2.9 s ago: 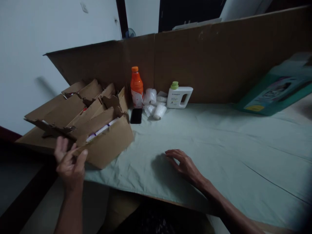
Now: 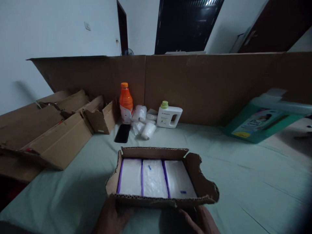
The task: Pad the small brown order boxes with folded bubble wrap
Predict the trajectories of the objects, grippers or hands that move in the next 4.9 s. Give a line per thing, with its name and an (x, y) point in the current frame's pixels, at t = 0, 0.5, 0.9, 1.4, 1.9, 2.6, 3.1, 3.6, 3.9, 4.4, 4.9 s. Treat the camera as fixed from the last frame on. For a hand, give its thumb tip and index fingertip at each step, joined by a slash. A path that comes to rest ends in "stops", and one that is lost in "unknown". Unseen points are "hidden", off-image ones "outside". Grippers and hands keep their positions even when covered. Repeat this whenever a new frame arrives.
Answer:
brown box of tissue packs: (157, 180) (158, 161) (155, 161) (151, 161) (155, 143) (161, 137) stops
bubble wrap strip: (148, 131) (148, 131) (151, 128) (200, 153) (200, 153) (200, 153) (195, 155) (155, 200) (141, 209) (145, 202) (142, 232)
left hand: (128, 205)/(124, 190) (133, 181)/(126, 163) unknown
right hand: (181, 207)/(179, 202) (183, 149)/(179, 152) (156, 128)/(155, 130) (208, 181)/(205, 169) (176, 163)/(174, 153) (176, 160)/(178, 148) (200, 155)/(194, 151) (170, 201)/(168, 195) (163, 199)/(159, 186) (164, 194)/(158, 185) (164, 177)/(155, 179)

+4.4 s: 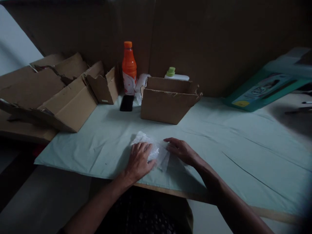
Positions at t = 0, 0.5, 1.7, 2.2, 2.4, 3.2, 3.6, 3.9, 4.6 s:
bubble wrap strip: (153, 151) (152, 167) (157, 162) (153, 156) (152, 156) (142, 158) (128, 162) (144, 159) (153, 150)
bubble wrap strip: hidden hidden hidden hidden hidden (160, 156) (155, 148) (188, 139) (197, 152)
left hand: (153, 158)/(153, 146) (128, 158)/(126, 148) (143, 161)/(147, 158) (142, 151)/(143, 146) (141, 152)/(142, 145) (137, 143)/(137, 138) (124, 145)/(126, 144) (141, 150)/(142, 140) (144, 145)/(139, 135)
right hand: (168, 147)/(163, 142) (169, 134)/(160, 137) (162, 142)/(161, 142) (157, 131)/(154, 126) (159, 131)/(157, 124) (155, 126)/(155, 123) (159, 135)/(160, 136) (191, 139)/(193, 140) (197, 157)/(192, 151)

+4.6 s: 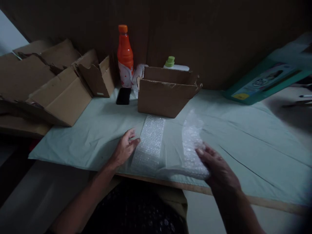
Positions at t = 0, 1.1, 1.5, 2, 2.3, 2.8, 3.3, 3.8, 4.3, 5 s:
bubble wrap strip: (150, 143) (145, 159) (144, 160) (145, 159) (147, 149) (148, 147) (147, 144) (149, 138) (151, 141) (150, 143)
bubble wrap strip: (194, 144) (142, 168) (142, 169) (143, 167) (145, 157) (146, 153) (145, 151) (148, 144) hidden hidden
left hand: (140, 138)/(136, 129) (135, 169)/(135, 155) (127, 165)/(129, 156) (130, 174)/(127, 157) (122, 172)/(122, 154) (135, 157)/(137, 143) (126, 164)/(134, 154) (139, 157)/(144, 143) (139, 156)/(142, 143) (141, 153)/(147, 146)
right hand: (194, 149)/(189, 143) (165, 176)/(156, 167) (153, 181)/(145, 178) (152, 194)/(139, 185) (153, 173)/(150, 163) (152, 177)/(148, 172) (146, 169)/(144, 169) (148, 162)/(148, 155) (157, 165)/(156, 155) (156, 160)/(153, 153)

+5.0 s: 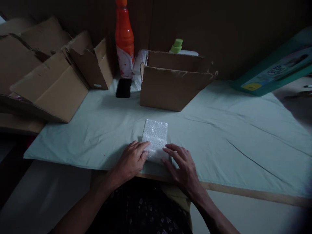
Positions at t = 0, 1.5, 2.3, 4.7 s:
bubble wrap strip: (155, 140) (162, 157) (175, 157) (163, 173)
left hand: (146, 151)/(152, 143) (156, 161)/(150, 139) (169, 159)/(169, 149) (163, 174)/(161, 172)
right hand: (163, 159)/(159, 151) (165, 167)/(162, 143) (184, 152)/(184, 156) (175, 182)/(166, 162)

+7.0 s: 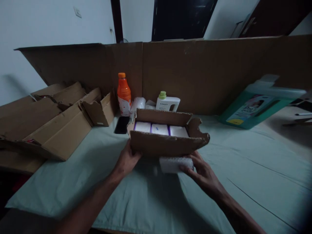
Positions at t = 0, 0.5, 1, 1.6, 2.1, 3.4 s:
brown box of tissue packs: (165, 135) (158, 119) stops
bubble wrap strip: (175, 164) (169, 141) (172, 154) stops
small brown box of red packets: (99, 109) (99, 109) (101, 107) (102, 107) (99, 114) (112, 154)
left hand: (140, 151)/(138, 139) (138, 133)/(135, 121) (102, 112)/(95, 100) (103, 105)/(99, 107) (102, 114)/(97, 117) (70, 128)/(83, 128)
right hand: (180, 165)/(177, 162) (172, 142)/(171, 139) (173, 152)/(171, 147) (173, 152)/(171, 149) stops

